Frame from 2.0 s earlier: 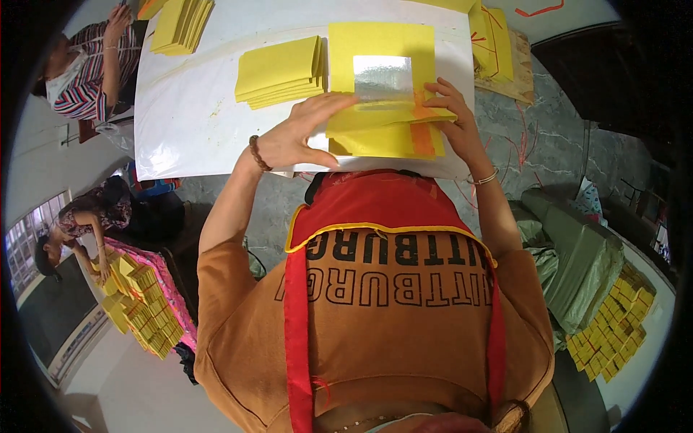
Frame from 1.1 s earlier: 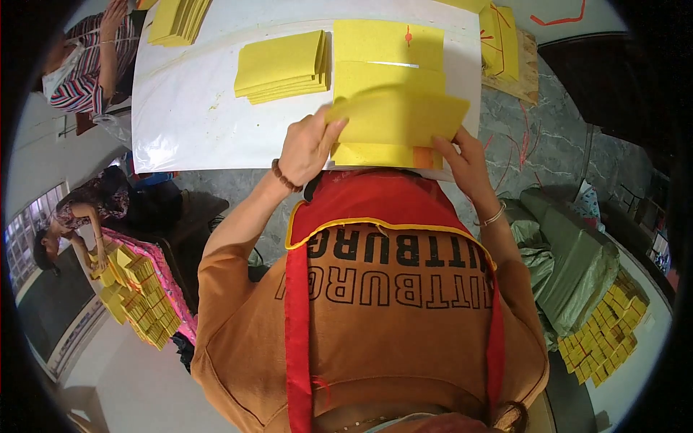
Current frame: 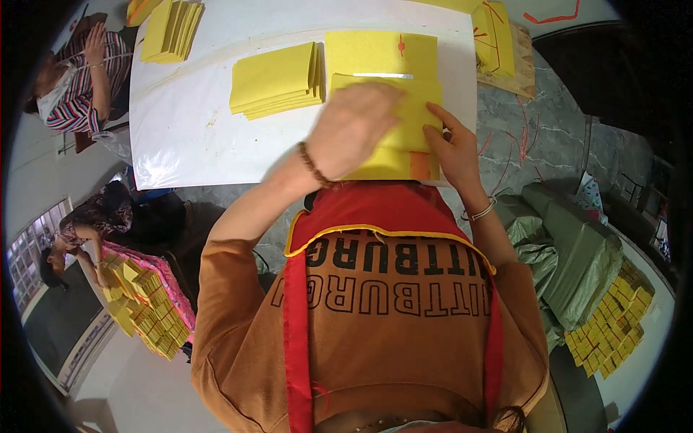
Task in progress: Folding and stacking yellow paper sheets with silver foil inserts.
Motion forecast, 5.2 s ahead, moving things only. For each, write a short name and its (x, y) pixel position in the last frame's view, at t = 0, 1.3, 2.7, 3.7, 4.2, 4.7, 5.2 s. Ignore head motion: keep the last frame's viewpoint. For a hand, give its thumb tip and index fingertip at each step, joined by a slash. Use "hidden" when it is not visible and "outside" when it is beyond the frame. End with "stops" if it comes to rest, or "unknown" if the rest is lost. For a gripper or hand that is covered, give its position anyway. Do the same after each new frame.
yellow paper sheet with silver foil: (390, 114) (349, 99) (271, 73) stops
left hand: (393, 118)/(400, 81) (362, 117)/(384, 84) (347, 146)/(358, 109) (374, 173)/(387, 139) (378, 174)/(386, 133) (377, 176)/(385, 135) (380, 156)/(376, 150)
right hand: (427, 129)/(428, 108) (463, 133)/(455, 119) (446, 126)/(437, 113) (457, 132)/(433, 119) (448, 127)/(431, 99) (436, 146)/(415, 125) (445, 128)/(414, 128)

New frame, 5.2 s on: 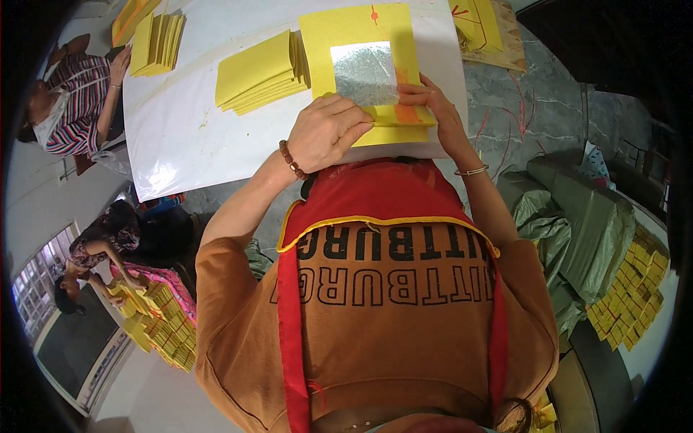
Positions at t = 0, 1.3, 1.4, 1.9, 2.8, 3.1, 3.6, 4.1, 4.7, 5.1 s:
yellow paper sheet with silver foil: (364, 73) (366, 71) (365, 73) (367, 90) (361, 62) (363, 59) (360, 60) (358, 56) (260, 69) (260, 72)
left hand: (367, 127)/(363, 123) (351, 128)/(357, 111) (339, 122)/(347, 98) (331, 127)/(340, 114) (326, 68)/(310, 57) (388, 73)/(393, 35) (386, 90)/(388, 51) (370, 87)/(386, 58) (273, 94)/(279, 63) (274, 102)/(278, 67)
right hand: (430, 93)/(400, 99) (408, 108)/(401, 90) (408, 105)/(403, 87) (416, 124)/(411, 109) (407, 72)/(409, 58) (407, 72)/(409, 59) (397, 122)/(391, 93) (450, 74)/(431, 68) (441, 92)/(433, 84) (435, 77)/(428, 68)

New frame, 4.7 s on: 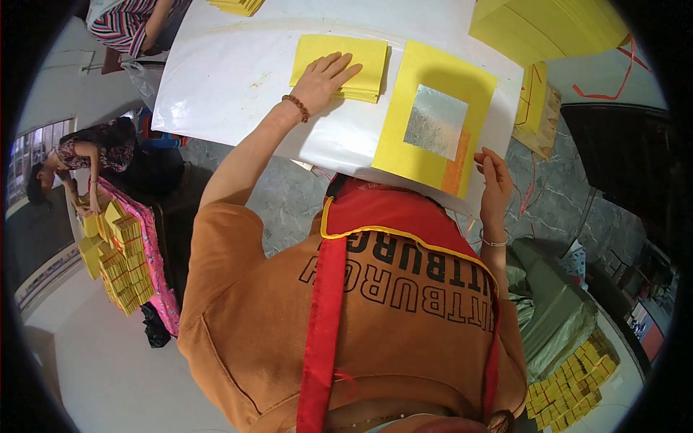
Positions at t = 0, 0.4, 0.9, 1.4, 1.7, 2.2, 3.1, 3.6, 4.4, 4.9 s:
yellow paper sheet with silver foil: (435, 119) (435, 119) (435, 119) (430, 116) (431, 117) (429, 115) (431, 116) (432, 143) (433, 126) (429, 127)
left hand: (336, 89)/(359, 65) (334, 98)/(356, 68) (360, 95)/(383, 73) (412, 186)/(434, 162) (413, 183)/(431, 161) (422, 152)/(422, 149) (396, 141)/(411, 118) (396, 163)/(406, 150) (401, 121)/(393, 92) (431, 157)/(448, 123)
right hand: (487, 160)/(482, 150) (489, 146)/(485, 135) (471, 153)/(471, 141) (467, 151)/(466, 137) (471, 149)/(471, 134) (479, 150)/(460, 143) (458, 156)/(463, 144) (456, 188)/(460, 177) (464, 146)/(468, 135) (461, 153)/(474, 135)

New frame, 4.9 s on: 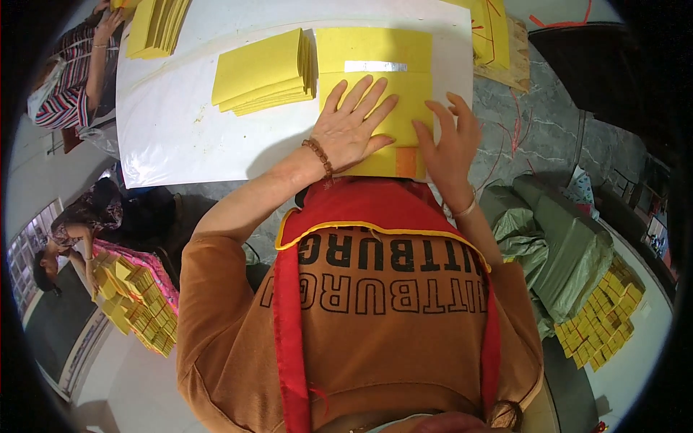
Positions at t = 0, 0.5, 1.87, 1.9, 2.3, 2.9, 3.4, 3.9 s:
yellow paper sheet with silver foil: (375, 108) (380, 105) (262, 65) (261, 65) (254, 62) stops
left hand: (387, 139)/(394, 97) (387, 148)/(396, 111) (268, 96)/(274, 60) (268, 96)/(274, 59) (361, 164)/(372, 133) (373, 149)/(369, 140) (367, 135)/(365, 132) (338, 143)/(350, 103)
right hand: (417, 126)/(426, 102) (447, 130)/(435, 108) (440, 129)/(436, 115) (438, 129)/(435, 115) (430, 126)/(425, 112) (432, 125)/(425, 115) (434, 124)/(426, 115) (418, 134)/(421, 120)

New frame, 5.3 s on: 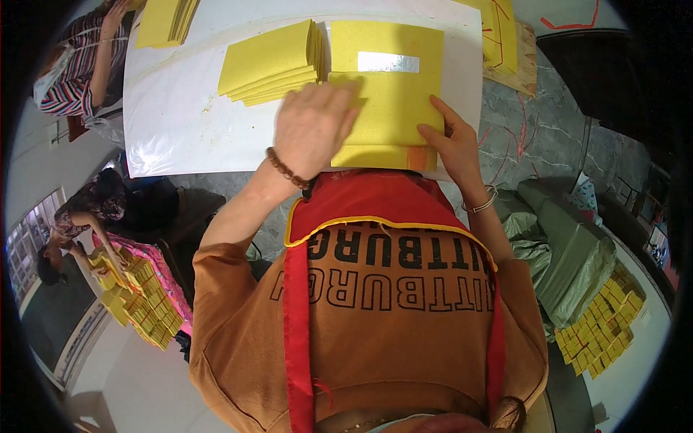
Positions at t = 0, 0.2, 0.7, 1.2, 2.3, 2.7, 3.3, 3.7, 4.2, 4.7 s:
yellow paper sheet with silver foil: (386, 109) (385, 110) (383, 109) (384, 102) (266, 54) (256, 56) stops
yellow paper sheet with silver foil: hidden hidden hidden hidden (385, 87) (385, 87) (384, 82) (384, 83) (386, 84) (388, 119)
left hand: (358, 111)/(361, 75) (399, 132)/(411, 100) (395, 140)/(408, 103) (382, 125)/(398, 99) (269, 90)/(280, 51) (286, 94)/(309, 52) (377, 151)/(380, 137) (370, 130)/(370, 128) (354, 158)/(373, 117) (342, 152)/(344, 138)
right hand: (422, 127)/(430, 100) (421, 127)/(431, 98) (418, 160)/(416, 138) (468, 119)/(458, 104) (430, 99)/(425, 85) (430, 116)/(427, 102) (431, 108)/(423, 105) (433, 107)/(423, 104) (424, 124)/(425, 109) (430, 168)/(423, 154)

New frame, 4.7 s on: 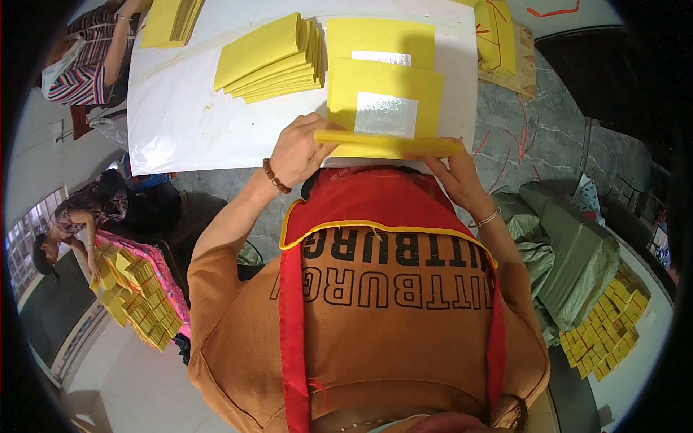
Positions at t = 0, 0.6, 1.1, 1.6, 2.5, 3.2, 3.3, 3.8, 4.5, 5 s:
yellow paper sheet with silver foil: (386, 113) (384, 101) (383, 102) (379, 103) (276, 52) hidden hidden hidden hidden hidden
stack of folded yellow papers: (267, 58) (267, 58) (267, 58) (267, 58) (277, 64) (282, 61) (282, 65) (252, 17) outside outside
left hand: (340, 144)/(342, 131) (345, 106)/(343, 101) (393, 117)/(396, 78) (393, 136)/(402, 92) (286, 78)/(292, 51) (261, 63)/(271, 65) (264, 69)/(269, 67) (229, 39)/(223, 20) (298, 39)/outside outside
right hand: (428, 160)/(421, 147) (418, 117)/(423, 99) (418, 116)/(423, 99) (403, 162)/(410, 125) (297, 43)/(306, 18) (306, 53)/(323, 25) (302, 60)/(331, 28) (286, 10)/outside (334, 6)/outside outside

